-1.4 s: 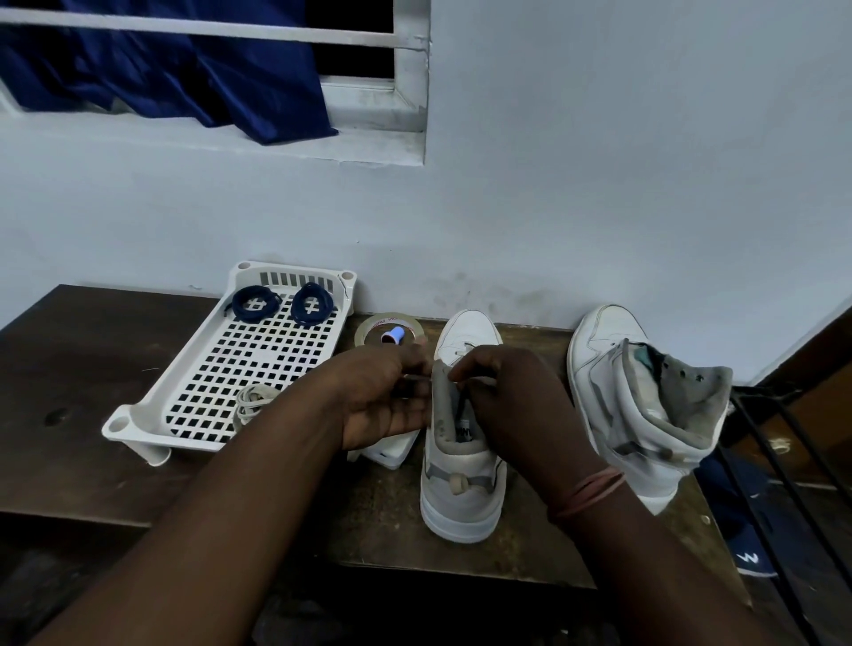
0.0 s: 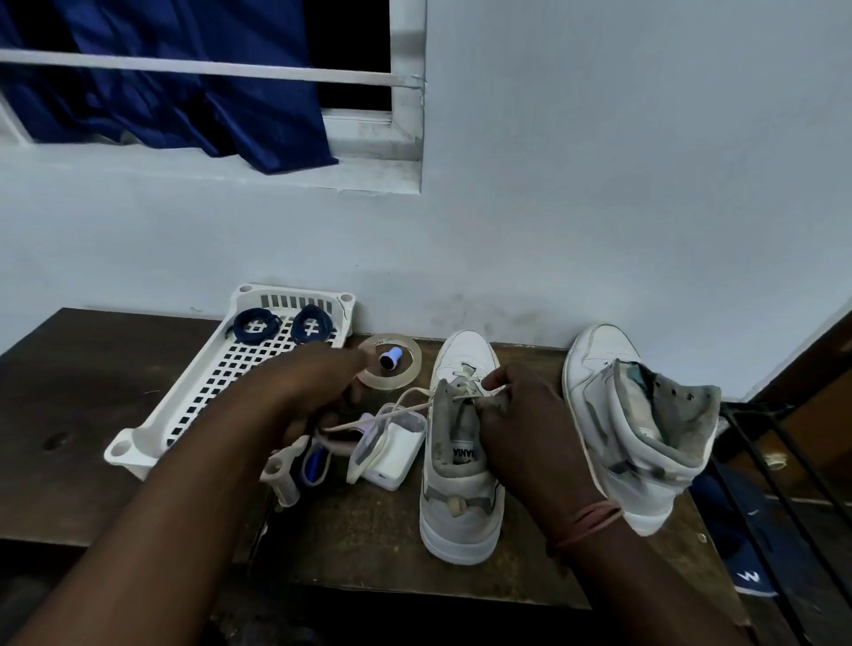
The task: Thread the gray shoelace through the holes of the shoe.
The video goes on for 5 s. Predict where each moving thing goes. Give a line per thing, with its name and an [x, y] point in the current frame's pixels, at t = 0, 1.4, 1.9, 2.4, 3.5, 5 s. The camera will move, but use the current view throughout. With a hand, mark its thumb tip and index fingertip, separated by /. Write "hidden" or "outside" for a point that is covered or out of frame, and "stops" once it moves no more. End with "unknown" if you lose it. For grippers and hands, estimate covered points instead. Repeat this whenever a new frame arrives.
gray shoelace: [429, 396] [418, 371] [466, 361] [466, 359] [475, 383] [504, 391]
left hand: [374, 355]/[367, 395] [361, 309]/[383, 325] [474, 362]/[494, 330] [489, 362]/[494, 334] [489, 388]/[472, 405] [470, 398]/[423, 366]
right hand: [487, 409]/[484, 386] [547, 311]/[525, 344] [486, 364]/[481, 372] [496, 368]/[489, 363] [499, 412]/[480, 418] [534, 342]/[544, 377]

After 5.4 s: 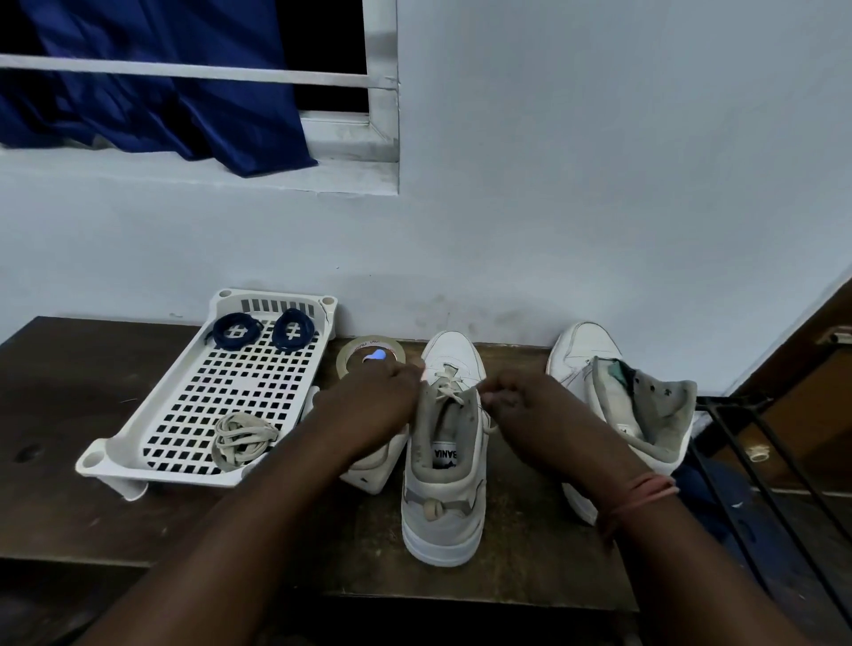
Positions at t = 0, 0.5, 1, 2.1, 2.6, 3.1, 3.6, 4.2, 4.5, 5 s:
gray shoelace: [451, 389] [449, 387] [447, 387] [449, 386] [469, 371] [449, 379] [447, 383] [443, 387] [437, 389] [436, 384]
left hand: [425, 356]/[418, 409] [413, 390]/[394, 379] [408, 378]/[386, 403] [429, 358]/[441, 362] [473, 365]/[475, 350] [458, 350]/[447, 336] [452, 366]/[444, 331] [441, 385]/[422, 387] [419, 392]/[421, 399] [418, 386]/[422, 394]
right hand: [481, 398]/[473, 404] [487, 386]/[504, 427] [494, 371]/[520, 426] [507, 430]/[506, 421] [485, 341]/[495, 330] [467, 337]/[482, 330] [464, 365]/[444, 359] [453, 377]/[448, 382] [453, 395]/[452, 409] [435, 390]/[437, 400]

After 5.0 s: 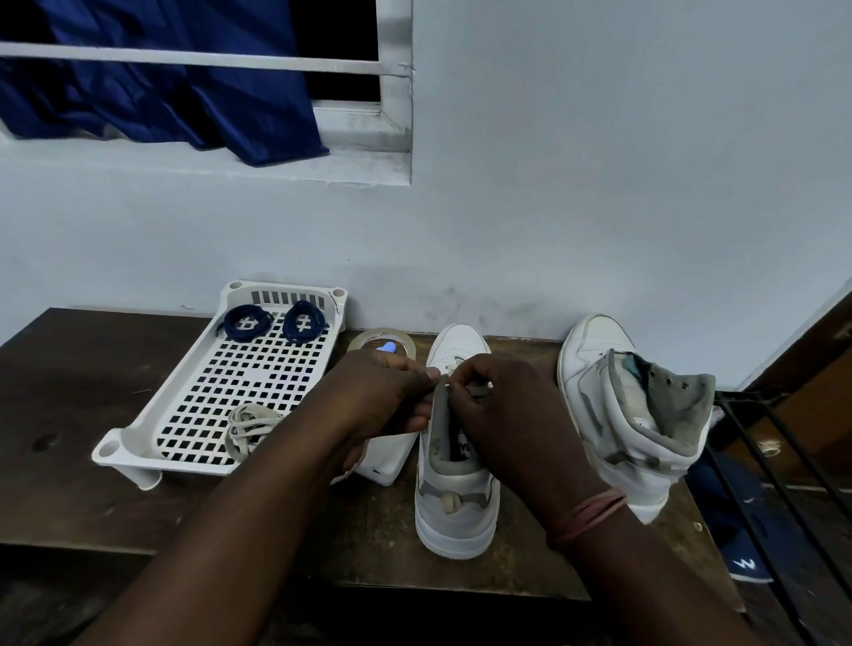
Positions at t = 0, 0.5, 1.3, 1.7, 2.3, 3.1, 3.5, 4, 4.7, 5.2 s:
gray shoelace: [450, 376] [452, 378] [425, 357] [433, 383] [449, 383] [391, 378] [416, 361] [457, 358] [476, 372] [473, 367]
left hand: [432, 378]/[436, 386] [425, 384]/[435, 385] [354, 261]/[361, 281] [426, 368]/[395, 404] [414, 404]/[418, 423] [434, 296]/[463, 307] [368, 289]/[388, 304] [432, 321]/[430, 328] [474, 359]/[477, 362] [479, 379]/[472, 394]
right hand: [450, 381]/[451, 392] [458, 384]/[462, 372] [472, 382]/[493, 400] [478, 386]/[496, 402] [475, 383]/[494, 403] [419, 337]/[406, 357] [547, 293]/[530, 324] [494, 348]/[491, 342] [488, 386]/[485, 405] [494, 377]/[481, 402]

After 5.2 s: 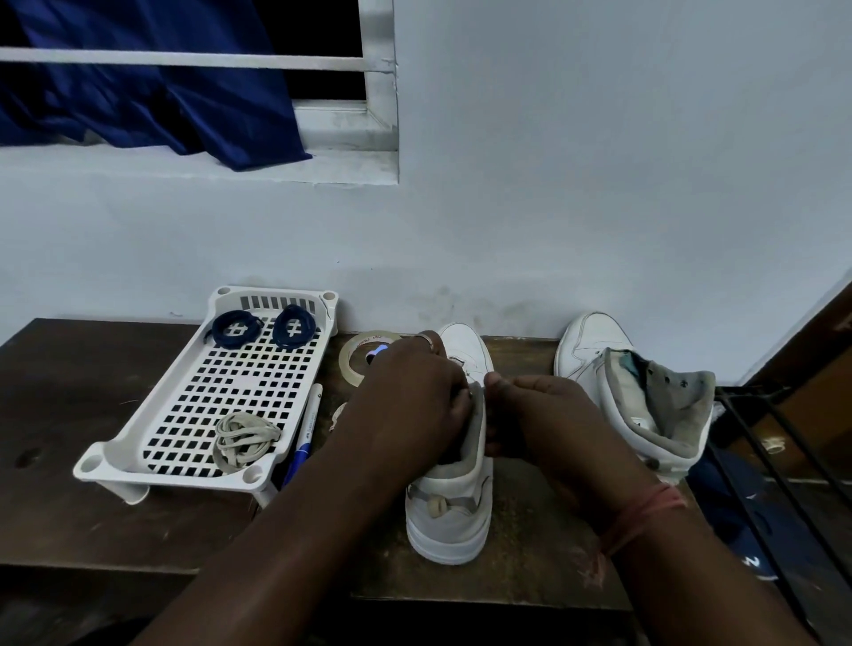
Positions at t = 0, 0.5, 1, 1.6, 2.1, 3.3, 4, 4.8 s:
gray shoelace: [466, 370] [462, 370] [497, 376] [498, 382] [460, 381] [450, 382] [440, 382] [501, 163]
white high-top sneaker: [454, 450] [454, 450] [452, 450] [449, 449] [447, 451] [433, 509] stops
left hand: [472, 383]/[465, 398] [470, 374]/[471, 381] [457, 391]/[418, 342] [463, 398]/[396, 349] [450, 387]/[419, 385] [395, 346]/[377, 394] [378, 254]/[417, 263] outside
right hand: [487, 380]/[475, 406] [487, 397]/[477, 408] [622, 302]/[612, 299] [620, 275]/[613, 321] [502, 363]/[519, 408] [511, 372]/[533, 417] [549, 222]/[523, 269] outside

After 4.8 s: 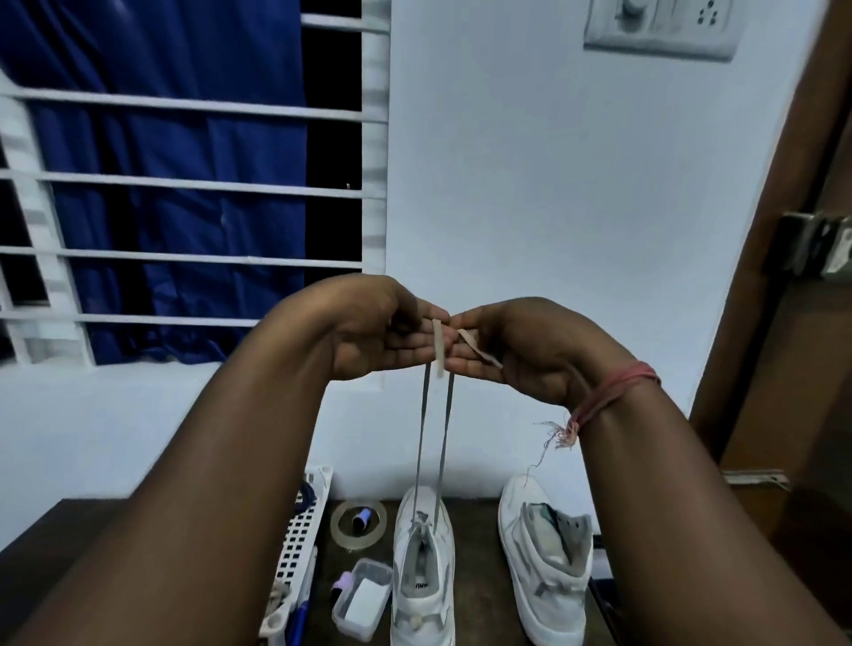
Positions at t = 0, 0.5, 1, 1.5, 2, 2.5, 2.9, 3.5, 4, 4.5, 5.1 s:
gray shoelace: [437, 426] [434, 399] [439, 387] [442, 385] [439, 382] [438, 486] [419, 522] [415, 502] [419, 502] [425, 510] [426, 518]
left hand: [410, 324]/[445, 325] [431, 269]/[432, 282] [438, 262]/[439, 265] [446, 261]/[449, 270] [440, 257]/[444, 265] [397, 359]/[406, 361] [381, 458]/[391, 461] [415, 499]/[423, 493] [421, 496]/[425, 500] [420, 490]/[422, 514] [309, 477]/[308, 480]
right hand: [469, 339]/[441, 334] [462, 290]/[452, 292] [477, 278]/[469, 280] [474, 261]/[465, 265] [471, 259]/[463, 258] [459, 351]/[451, 358] [449, 455]/[442, 459] [426, 506]/[415, 499] [430, 503]/[423, 513] [417, 515]/[426, 523] [564, 456]/[548, 457]

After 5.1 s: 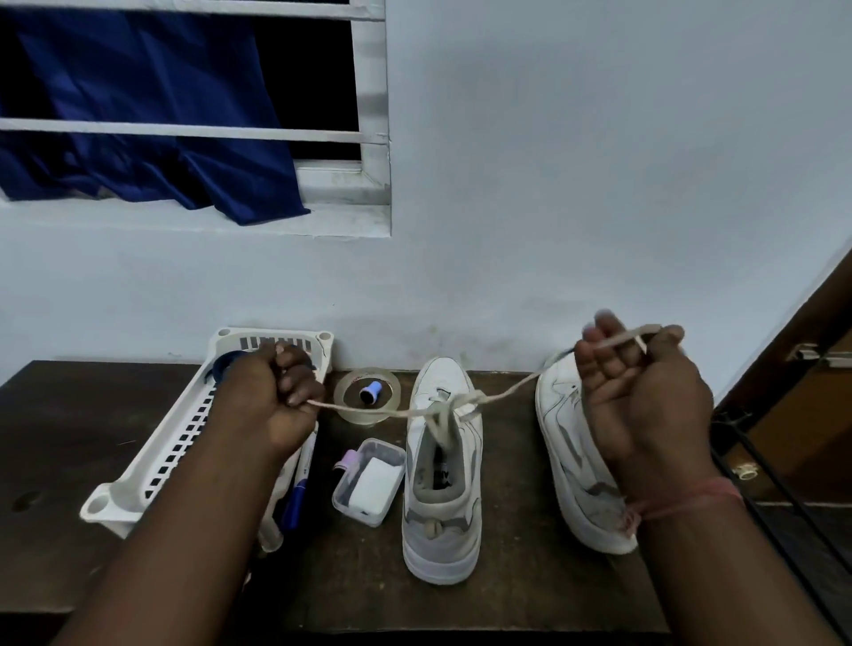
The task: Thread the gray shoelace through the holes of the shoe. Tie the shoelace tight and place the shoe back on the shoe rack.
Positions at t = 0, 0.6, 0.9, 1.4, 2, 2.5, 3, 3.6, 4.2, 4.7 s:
gray shoelace: [450, 405] [443, 438] [436, 397] [441, 410] [442, 410] [451, 405] [447, 404] [462, 376] [454, 383] [443, 392]
left hand: [292, 347]/[285, 351] [433, 469]/[402, 479] [368, 342]/[375, 383] [379, 372]/[385, 394] [414, 401]/[417, 422] [399, 362]/[413, 381] [380, 336]/[405, 355] [462, 377]/[443, 357] [459, 373]/[463, 363] [441, 365]/[450, 375]
right hand: [663, 328]/[640, 329] [450, 467]/[485, 485] [521, 350]/[527, 384] [530, 356]/[545, 345] [471, 402]/[481, 440] [504, 360]/[492, 377] [500, 361]/[487, 355] [475, 385]/[482, 371] [465, 373]/[478, 365] [452, 394]/[450, 371]

